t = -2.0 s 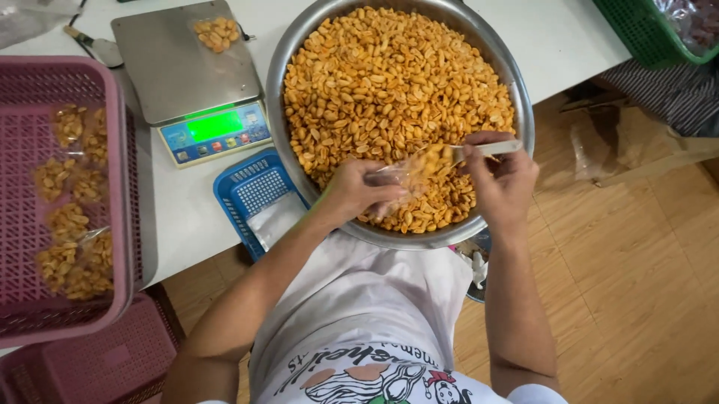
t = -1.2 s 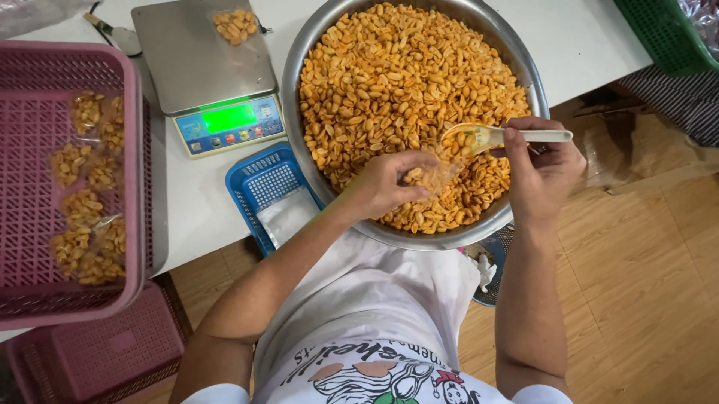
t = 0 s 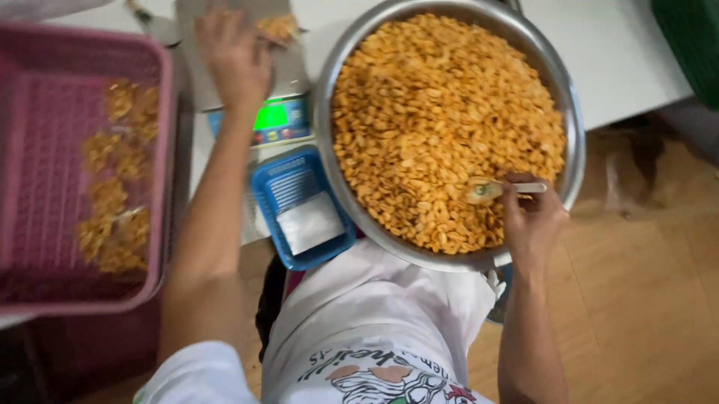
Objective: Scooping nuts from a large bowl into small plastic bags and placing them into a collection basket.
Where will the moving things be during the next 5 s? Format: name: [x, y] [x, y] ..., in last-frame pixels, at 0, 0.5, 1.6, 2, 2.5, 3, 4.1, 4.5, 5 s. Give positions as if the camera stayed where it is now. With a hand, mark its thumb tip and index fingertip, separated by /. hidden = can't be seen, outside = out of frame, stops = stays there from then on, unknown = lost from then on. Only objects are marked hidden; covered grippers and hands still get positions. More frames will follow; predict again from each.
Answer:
white plastic spoon: [502, 189] [527, 181] [519, 180] [534, 189] [531, 214] [532, 191] [514, 179] [569, 165] [534, 189]
small clear bag of nuts: [276, 28] [402, 201] [422, 218] [442, 211] [58, 250] [71, 233] stops
small clear bag of nuts: hidden hidden hidden hidden hidden [307, 209] [468, 197] [474, 189] [291, 38]
left hand: [265, 44]/[258, 33] [419, 230]/[425, 180] [420, 237]/[429, 197] [440, 230]/[453, 192] [45, 198]/[51, 218] [314, 209]/[298, 200] [469, 208]/[469, 192] [467, 199]/[473, 186] [292, 38]/[289, 35]
right hand: [512, 182]/[512, 177] [538, 173]/[542, 169] [528, 175]/[532, 171] [548, 181]/[549, 177] [546, 208]/[543, 201] [545, 182]/[547, 180] [508, 176]/[506, 172] [581, 161]/[586, 158] [544, 181]/[551, 178]

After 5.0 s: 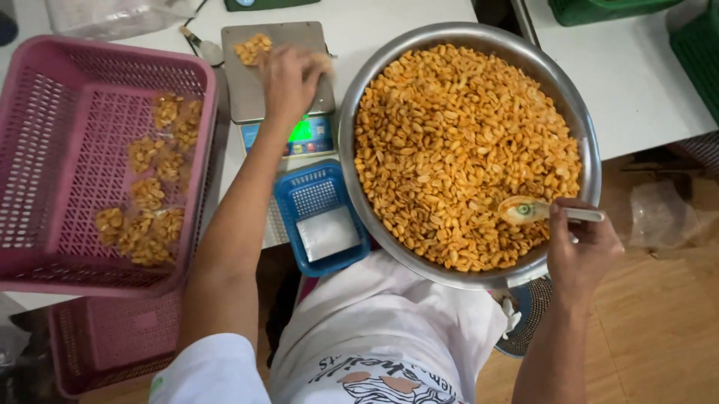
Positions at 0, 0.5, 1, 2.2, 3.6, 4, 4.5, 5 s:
white plastic spoon: [546, 211] [516, 206] [529, 224] [535, 213] [542, 202] [523, 197] [555, 190] [543, 210]
small clear bag of nuts: [252, 49] [265, 77] [434, 208] [182, 123] hidden hidden hidden hidden
small clear bag of nuts: [321, 64] [307, 60] stops
small clear bag of nuts: hidden hidden hidden hidden [464, 208] [445, 213] [455, 223] [250, 54]
left hand: [322, 64]/[319, 62] [244, 57]/[242, 58] [441, 201]/[460, 192] [228, 140]/[217, 85] [461, 222]/[475, 199] [450, 234]/[458, 205] [462, 228]/[469, 216] [289, 73]/[280, 44]
right hand: [556, 203]/[562, 201] [526, 199]/[527, 196] [540, 219]/[544, 217] [549, 206]/[551, 204] [542, 198]/[539, 194] [526, 194]/[533, 187] [562, 181]/[571, 177] [553, 200]/[557, 200]

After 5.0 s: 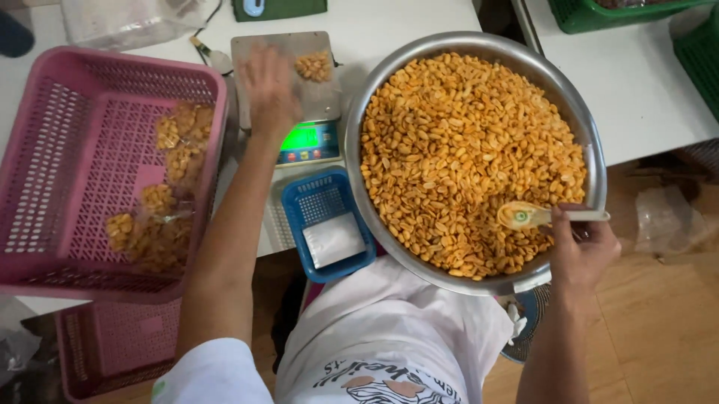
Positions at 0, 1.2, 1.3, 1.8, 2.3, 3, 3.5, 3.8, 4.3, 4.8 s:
white plastic spoon: [548, 215] [530, 202] [519, 203] [524, 201] [525, 193] [565, 214] [516, 209] [527, 208] [551, 211] [562, 206]
small clear bag of nuts: [258, 62] [258, 65] [258, 65] [258, 65] [258, 65] [258, 65] [258, 65] [279, 97] [459, 230] [464, 230]
small clear bag of nuts: hidden [335, 225] [328, 225] [416, 200] [482, 206] [407, 110] [316, 68] stops
left hand: [296, 81]/[288, 53] [334, 221]/[326, 217] [329, 215]/[322, 215] [419, 211]/[422, 203] [487, 218]/[486, 212] [407, 108]/[408, 106] [261, 88]/[257, 82] [262, 67]/[248, 59] [457, 254]/[471, 214] [467, 250]/[478, 209]
right hand: [557, 206]/[561, 205] [535, 195]/[534, 191] [523, 196]/[527, 191] [532, 195]/[539, 190] [526, 189]/[526, 185] [578, 208]/[579, 206] [532, 204]/[533, 200] [537, 203]/[539, 195] [557, 201]/[567, 199] [572, 197]/[579, 195]

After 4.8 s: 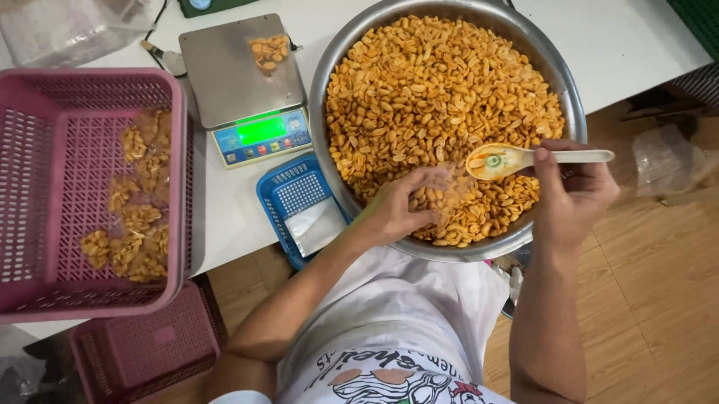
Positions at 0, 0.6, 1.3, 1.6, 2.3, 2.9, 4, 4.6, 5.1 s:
white plastic spoon: [532, 158] [536, 157] [530, 179] [526, 166] [487, 167] [505, 153] [520, 177] [532, 182] [532, 181]
small clear bag of nuts: [438, 198] [444, 199] [115, 137] hidden hidden hidden hidden hidden hidden
small clear bag of nuts: [268, 52] [268, 52] [268, 52] [268, 52] [268, 52] [268, 52] [268, 52] [103, 105] hidden
small clear bag of nuts: hidden hidden hidden hidden [363, 180] [464, 168] [219, 58] [215, 67] [215, 67]
left hand: [443, 218]/[449, 174] [446, 225]/[454, 181] [102, 128]/[98, 124] [257, 168]/[240, 166] [362, 186]/[366, 179] [459, 188]/[461, 180] [244, 92]/[236, 46] [86, 115]/[85, 107] [312, 207]/[308, 203]
right hand: [541, 147]/[548, 144] [545, 146]/[550, 144] [537, 170]/[540, 169] [534, 155]/[539, 153] [481, 164]/[483, 157] [498, 148]/[500, 143] [529, 164]/[534, 161] [537, 170]/[546, 168] [535, 174]/[539, 182]

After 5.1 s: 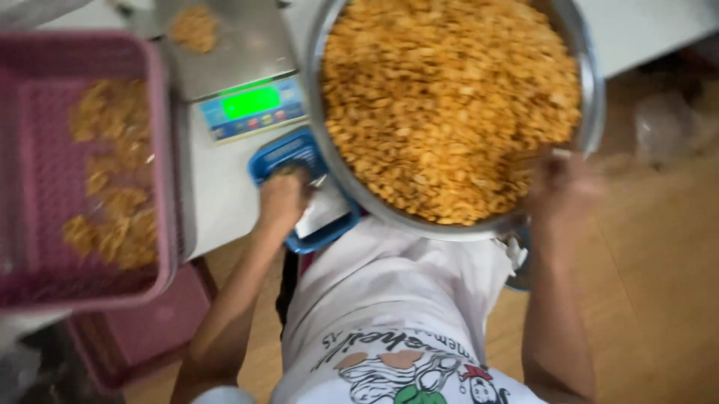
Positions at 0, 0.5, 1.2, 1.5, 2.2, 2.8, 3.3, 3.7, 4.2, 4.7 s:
white plastic spoon: [544, 159] [515, 154] [542, 127] [585, 113] [535, 131] [538, 152] [511, 157] [529, 172] stops
small clear bag of nuts: [194, 29] [194, 29] [194, 29] [194, 29] [194, 29] [194, 29] [210, 67] [412, 175] [459, 192] [358, 155]
small clear bag of nuts: [315, 191] [364, 162] [483, 152] [487, 162] [468, 184] [271, 16] [247, 19] stops
left hand: [309, 188]/[305, 184] [372, 171]/[372, 164] [477, 181]/[481, 139] [490, 183]/[492, 145] [474, 194]/[476, 133] [281, 5]/[274, 13] [170, 43]/[169, 42] [405, 159]/[417, 160] [460, 174]/[462, 144] [337, 163]/[350, 155]
right hand: [548, 152]/[550, 160] [511, 149]/[515, 143] [555, 121]/[556, 114] [592, 103]/[600, 99] [539, 125]/[539, 117] [546, 141]/[551, 136] [518, 149]/[524, 143] [541, 162]/[544, 158] [536, 167]/[540, 164] [539, 165]/[546, 162]

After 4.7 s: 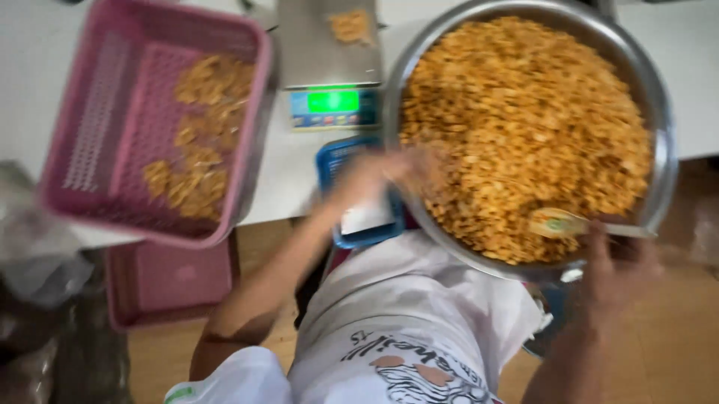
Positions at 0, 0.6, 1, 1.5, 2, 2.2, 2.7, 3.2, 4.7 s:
white plastic spoon: [586, 227] [602, 207] [569, 199] [610, 191] [624, 197] [635, 185] [638, 190] [647, 186] [581, 213]
small clear bag of nuts: [351, 27] [351, 27] [351, 27] [351, 27] [351, 27] [351, 27] [351, 27] [351, 27] [486, 172]
small clear bag of nuts: hidden hidden [371, 166] [524, 201] [563, 201] [551, 200] [532, 198] [551, 196] [313, 10]
left hand: [403, 170]/[417, 166] [362, 174]/[361, 160] [354, 159]/[363, 160] [503, 207]/[501, 199] [534, 216]/[551, 187] [526, 197]/[527, 200] [506, 227]/[520, 197] [513, 221]/[542, 189] [500, 164]/[511, 157]
right hand: [599, 220]/[607, 219] [617, 200]/[621, 199] [568, 198]/[570, 192] [617, 180]/[622, 177] [623, 194]/[617, 188] [649, 182]/[650, 179] [650, 183]/[650, 178] [659, 176]/[663, 173] [594, 208]/[597, 203]

